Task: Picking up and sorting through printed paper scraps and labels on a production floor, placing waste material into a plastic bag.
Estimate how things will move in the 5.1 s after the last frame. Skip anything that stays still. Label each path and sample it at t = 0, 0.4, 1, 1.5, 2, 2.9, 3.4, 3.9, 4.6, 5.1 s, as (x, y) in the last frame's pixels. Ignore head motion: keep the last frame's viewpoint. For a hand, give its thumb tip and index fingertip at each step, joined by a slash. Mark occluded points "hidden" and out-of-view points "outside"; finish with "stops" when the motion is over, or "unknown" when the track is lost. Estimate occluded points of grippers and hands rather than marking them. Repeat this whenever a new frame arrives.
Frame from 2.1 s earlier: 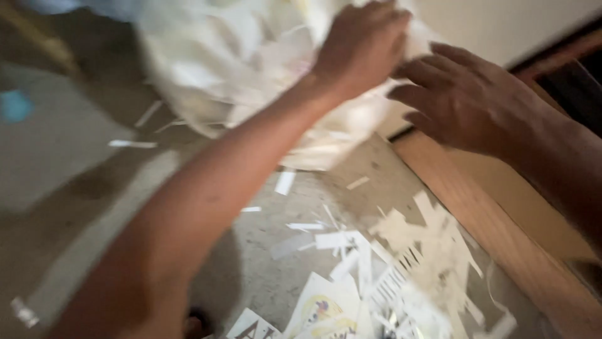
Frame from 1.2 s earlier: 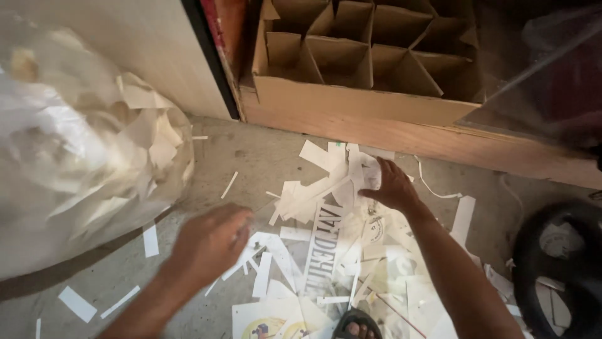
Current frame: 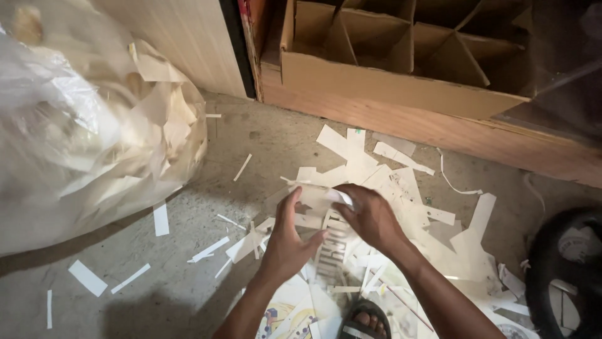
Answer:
bunch of paper scraps: (318, 198) (308, 196) (284, 210) (285, 214) (277, 202) (354, 121) (340, 155) (304, 163) (324, 153) (327, 182)
translucent sheet with large black letters: (333, 247) (333, 247) (333, 247) (323, 258) (324, 264) (329, 162) (340, 211) (297, 221) (316, 221) (311, 219)
clear film scrap: hidden hidden hidden hidden hidden hidden hidden (331, 250) (339, 253) (373, 198)
left hand: (326, 233)/(299, 190) (328, 239)/(305, 195) (281, 218)/(274, 206) (286, 223)/(277, 210) (285, 215)/(281, 205) (351, 159)/(355, 130) (338, 148)/(340, 132) (303, 141)/(298, 121) (321, 142)/(322, 102) (337, 189)/(340, 167)
right hand: (338, 206)/(338, 189) (316, 218)/(314, 204) (340, 224)/(349, 190) (330, 244)/(330, 217) (336, 237)/(338, 235) (360, 122)/(360, 124) (401, 125)/(401, 121) (362, 274)/(362, 231) (353, 276)/(358, 254) (386, 205)/(394, 208)

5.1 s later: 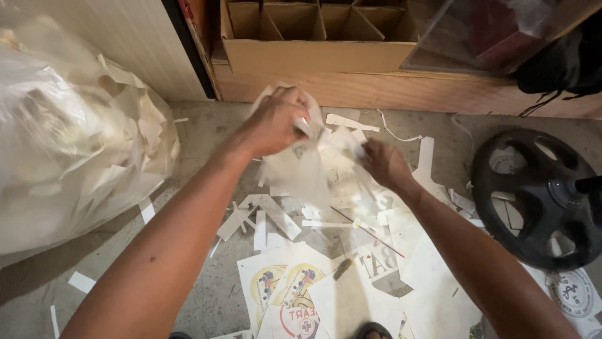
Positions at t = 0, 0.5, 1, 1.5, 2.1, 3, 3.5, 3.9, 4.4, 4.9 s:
bunch of paper scraps: (301, 137) (340, 124) (323, 131) (309, 128) (328, 151) (340, 147) (359, 149) (406, 185) (435, 214) (457, 217)
clear film scrap: (346, 155) (354, 166) (350, 163) hidden hidden hidden hidden hidden hidden hidden
translucent paper offcut: hidden hidden hidden (397, 194) (375, 170) (363, 152) (387, 158) hidden hidden hidden
plain white paper sheet: hidden hidden hidden hidden (409, 233) (409, 233) (410, 239) (440, 178) (508, 190) hidden
left hand: (310, 139)/(308, 122) (342, 141)/(346, 117) (321, 141)/(316, 133) (308, 141)/(309, 114) (316, 157)/(321, 150) (329, 156)/(325, 138) (348, 161)/(346, 141) (392, 195)/(412, 160) (420, 225)/(442, 223) (441, 220)/(468, 209)
right hand: (358, 157)/(366, 159) (338, 115)/(332, 117) (349, 128)/(340, 133) (359, 211)/(356, 188) (369, 131)/(367, 130) (418, 248)/(414, 199) (416, 249)/(414, 229) (427, 186)/(435, 179) (450, 225)/(437, 202) (496, 279)/(518, 276)

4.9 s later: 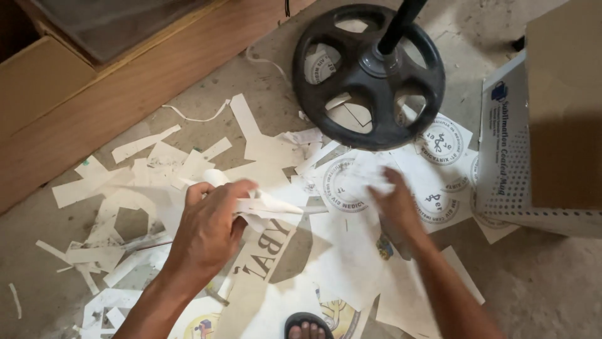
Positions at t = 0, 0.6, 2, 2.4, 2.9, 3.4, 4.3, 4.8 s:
bunch of paper scraps: (252, 205) (262, 180) (280, 151) (374, 144) (400, 173) (372, 168) (364, 171) (377, 198)
square label with round seal: (489, 202) (489, 202) (499, 162) (488, 143) (463, 112) (485, 134) hidden hidden
square label with round seal: hidden hidden hidden hidden (544, 154) (544, 154) (485, 183) (450, 167)
left hand: (242, 218)/(251, 193) (250, 195)/(256, 161) (272, 167)/(279, 129) (350, 155)/(371, 120) (389, 166)/(391, 158) (357, 171)/(364, 161) (347, 170)/(353, 138) (378, 189)/(386, 179)
right hand: (368, 188)/(384, 169) (406, 178)/(421, 174) (479, 188)/(514, 182) (456, 168)/(480, 166) (438, 171)/(438, 170) (418, 170)/(419, 156) (474, 197)/(499, 191) (384, 187)/(381, 176)

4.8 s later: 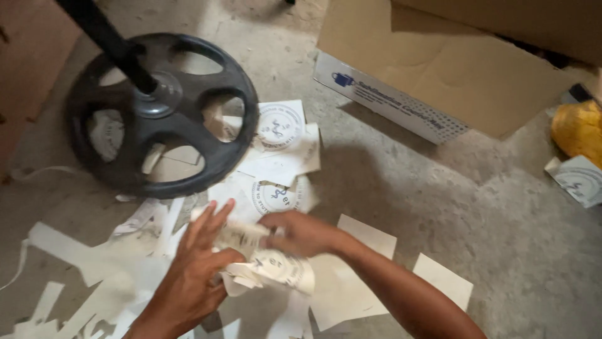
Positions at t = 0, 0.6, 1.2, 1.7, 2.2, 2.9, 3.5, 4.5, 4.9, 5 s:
bunch of paper scraps: (259, 266) (221, 265) (221, 256) (241, 283) (219, 277) (227, 257) (229, 256) (229, 254) (253, 276) (252, 290)
square label with round seal: (254, 243) (187, 242) hidden hidden hidden hidden hidden hidden hidden hidden
square label with round seal: (299, 155) (290, 146) (272, 130) (214, 260) (180, 254) hidden hidden hidden hidden hidden
square label with round seal: (277, 126) (277, 126) (277, 126) (277, 126) (277, 126) (281, 129) (279, 135) (286, 157) (244, 256) (236, 268)
left hand: (241, 274)/(240, 261) (198, 293)/(192, 269) (197, 289)/(191, 254) (199, 290)/(209, 282) (178, 308)/(193, 283) (194, 293)/(200, 261) (194, 287)/(199, 261) (186, 296)/(201, 254) (211, 295)/(219, 269) (216, 296)/(224, 279)
right hand: (266, 239)/(261, 225) (283, 159)/(307, 127) (284, 158)/(289, 141) (233, 266)/(231, 256) (289, 140)/(266, 153) (279, 136)/(293, 102) (279, 141)/(277, 105) (280, 141)/(288, 139) (255, 242)/(250, 241) (248, 261)/(243, 263)

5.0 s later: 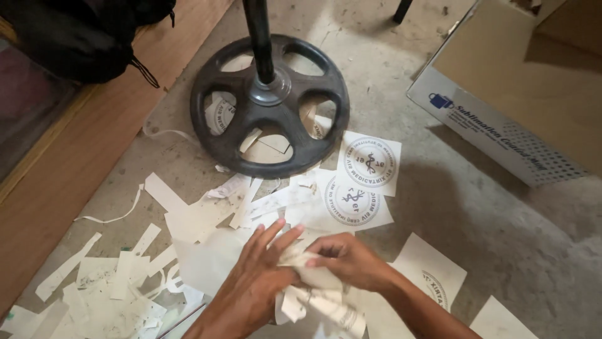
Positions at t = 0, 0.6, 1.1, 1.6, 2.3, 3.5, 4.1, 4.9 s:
bunch of paper scraps: (315, 292) (284, 271) (262, 268) (301, 288) (298, 286) (304, 296) (460, 327) outside
square label with round seal: (353, 198) (353, 198) (353, 198) (353, 198) (364, 179) hidden hidden hidden
left hand: (287, 288)/(302, 276) (255, 292)/(257, 269) (232, 288)/(220, 253) (271, 304)/(269, 285) (262, 304)/(263, 285) (262, 297)/(273, 280) (417, 307)/(436, 304) (423, 322)/(456, 317)
right hand: (311, 259)/(304, 259) (385, 177)/(406, 137) (375, 174)/(388, 150) (376, 172)/(378, 159) (368, 188)/(379, 171) (367, 247)/(377, 253) outside outside

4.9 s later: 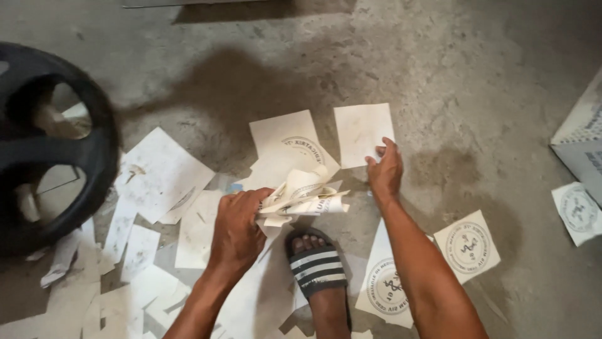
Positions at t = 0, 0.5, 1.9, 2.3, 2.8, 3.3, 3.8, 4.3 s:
bunch of paper scraps: (301, 200) (305, 218) (277, 230) (277, 226) (284, 225) (288, 254) (268, 247) (270, 244)
square label with round seal: (301, 158) (301, 158) (301, 158) (312, 171) (293, 177) (272, 225) (268, 216) (269, 215)
left hand: (264, 217)/(272, 192) (272, 227)/(274, 210) (242, 249)/(241, 236) (253, 245)/(245, 233) (254, 244)/(252, 228) (260, 269)/(255, 250) (245, 275)/(236, 259) (238, 276)/(238, 258)
right hand: (367, 159)/(385, 139) (377, 157)/(383, 136) (311, 168)/(310, 120) (310, 169)/(309, 120) (299, 172)/(298, 156) (257, 232)/(253, 234) (312, 145)/(313, 120) (316, 149)/(315, 116)

